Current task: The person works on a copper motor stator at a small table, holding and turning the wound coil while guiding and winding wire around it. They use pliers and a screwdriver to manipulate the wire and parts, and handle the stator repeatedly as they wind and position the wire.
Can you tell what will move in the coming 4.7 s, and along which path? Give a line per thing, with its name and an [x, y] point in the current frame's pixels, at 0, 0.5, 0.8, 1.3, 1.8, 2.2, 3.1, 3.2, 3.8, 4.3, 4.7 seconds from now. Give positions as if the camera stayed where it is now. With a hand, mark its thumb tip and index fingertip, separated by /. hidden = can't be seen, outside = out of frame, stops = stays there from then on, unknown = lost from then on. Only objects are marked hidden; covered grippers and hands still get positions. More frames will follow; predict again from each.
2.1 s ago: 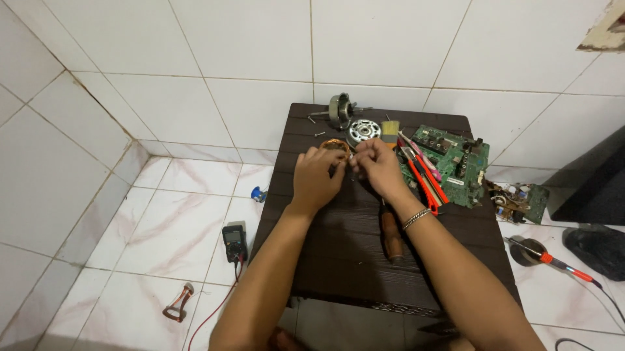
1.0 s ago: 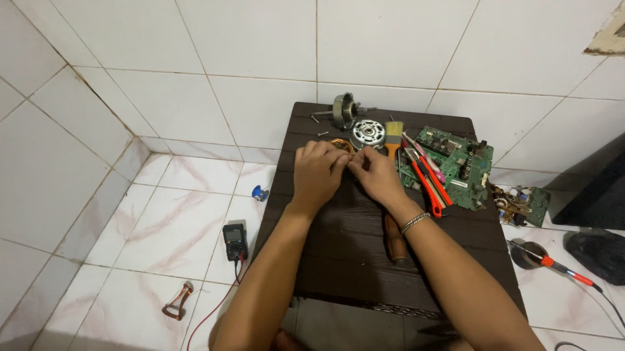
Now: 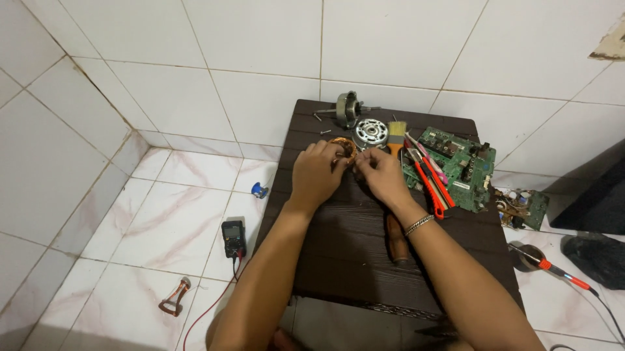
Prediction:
left hand: [347, 161]/[341, 153] [349, 164]/[342, 159] [349, 165]/[343, 160] [349, 166]/[350, 162] [350, 169]/[351, 167] [351, 164]/[351, 160] [350, 159]/[346, 155] [350, 159]/[346, 154] [354, 170]/[346, 150] [351, 169]/[326, 137] [358, 157]/[337, 132]
right hand: [358, 164]/[356, 164] [352, 169]/[353, 162] [357, 168]/[353, 160] [359, 165]/[358, 156] [358, 163]/[362, 154] [361, 154]/[360, 158] [355, 168]/[354, 159] [356, 168]/[354, 159] [369, 159]/[368, 151] [365, 159]/[363, 159] [371, 153]/[368, 149]

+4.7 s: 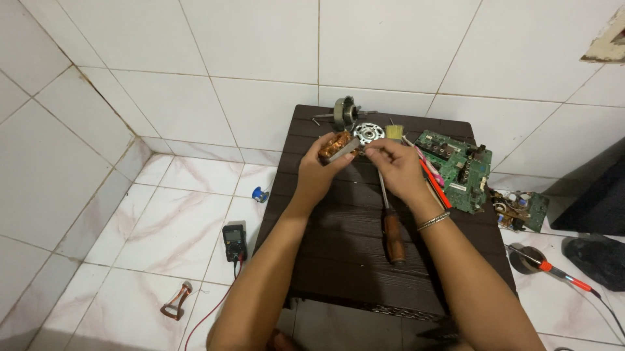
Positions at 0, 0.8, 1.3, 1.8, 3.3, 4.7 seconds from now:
copper-wound motor stator: [338, 148] [337, 154] [334, 159] [336, 166] hidden [353, 170]
thin copper wire: [360, 148] [368, 149] [365, 152] [365, 158] [376, 92] [401, 80]
left hand: [356, 158]/[335, 134] [353, 175]/[332, 137] [348, 181]/[325, 133] [350, 187]/[325, 140] [348, 135]/[351, 135] [317, 87]/[335, 92]
right hand: [369, 154]/[366, 150] [383, 143]/[379, 143] [374, 151]/[373, 151] [374, 156]/[375, 153] outside [475, 86]/[476, 84]

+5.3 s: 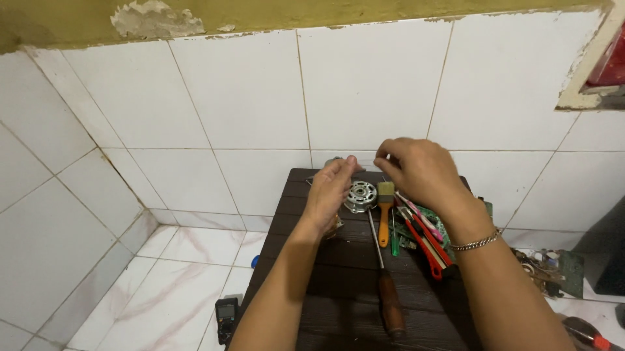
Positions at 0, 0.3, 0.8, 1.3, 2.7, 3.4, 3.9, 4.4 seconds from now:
thin copper wire: [366, 161] [367, 158] [368, 154] [370, 162] [288, 210] [287, 216] [351, 184] [257, 207]
left hand: [351, 157]/[360, 170] [322, 159]/[336, 163] [286, 173]/[292, 180] [274, 167]/[280, 180] [343, 181]/[357, 176] [335, 177]/[346, 176] [303, 171]/[312, 167] [297, 174]/[298, 166]
right hand: [384, 164]/[383, 161] [389, 169]/[387, 168] [443, 151]/[432, 155] [480, 166]/[474, 163] [393, 194]/[384, 199] [381, 201]/[375, 206] [398, 202]/[400, 209] [399, 214]/[406, 214]

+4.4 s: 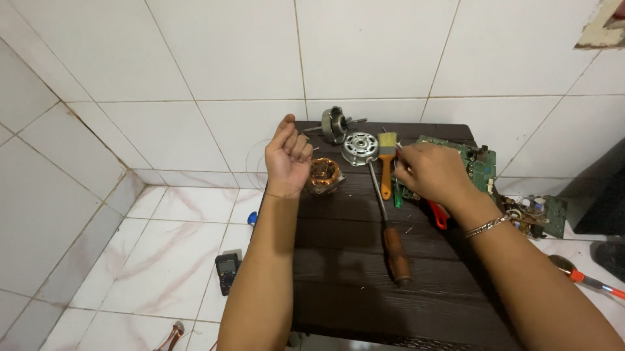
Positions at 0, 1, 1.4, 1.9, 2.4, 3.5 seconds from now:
thin copper wire: [249, 161] [245, 164] [244, 164] [243, 162] [321, 159] [330, 166]
left hand: [290, 124]/[292, 114] [287, 126]/[288, 117] [290, 129]/[290, 119] [292, 131]/[291, 120] [301, 149]/[305, 139] [319, 167]/[317, 164]
right hand: [400, 164]/[408, 164] [385, 177]/[392, 175] [382, 185]/[380, 180] [366, 191]/[370, 192] [352, 186]/[353, 186] [361, 186]/[352, 176]

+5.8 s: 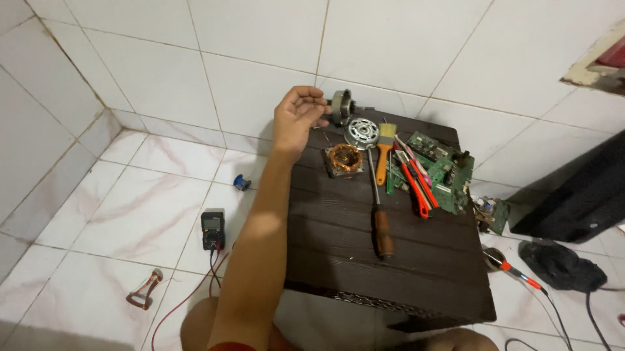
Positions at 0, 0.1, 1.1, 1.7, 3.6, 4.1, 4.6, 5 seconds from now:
copper-wound motor stator: [344, 160] [344, 160] [344, 160] [344, 160] [354, 154] [355, 159] [357, 155] [359, 151]
thin copper wire: [328, 137] [327, 136] [295, 122] [302, 144] hidden hidden hidden hidden
left hand: [322, 108]/[320, 94] [322, 107]/[321, 94] [225, 97]/[250, 90] [223, 110]/[267, 99] [363, 160]/[356, 159] [361, 160]/[355, 158] [373, 146]/[371, 145] [377, 169]/[365, 142]

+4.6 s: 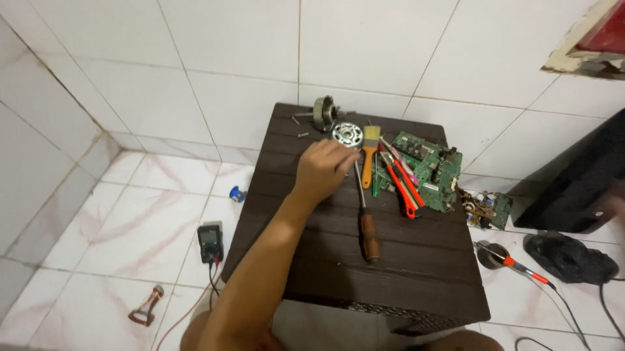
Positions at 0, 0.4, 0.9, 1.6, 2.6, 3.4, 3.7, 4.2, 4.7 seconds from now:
thin copper wire: hidden hidden [358, 185] [368, 160] [345, 152] [365, 148] [357, 151] [362, 148] [363, 144]
left hand: [356, 154]/[354, 153] [361, 176]/[349, 150] [348, 186]/[341, 152] [358, 160]/[357, 165] [344, 135]/[357, 143] [336, 139]/[338, 158] [352, 141]/[361, 147] [340, 135]/[351, 150] [349, 142]/[347, 142]
right hand: [575, 233]/[568, 191] [356, 166]/[359, 170] [375, 197]/[368, 200] [378, 169]/[374, 167] [338, 160]/[335, 160] [386, 157]/[383, 154] [357, 163]/[352, 159] [376, 159]/[374, 160] [379, 147]/[378, 151]

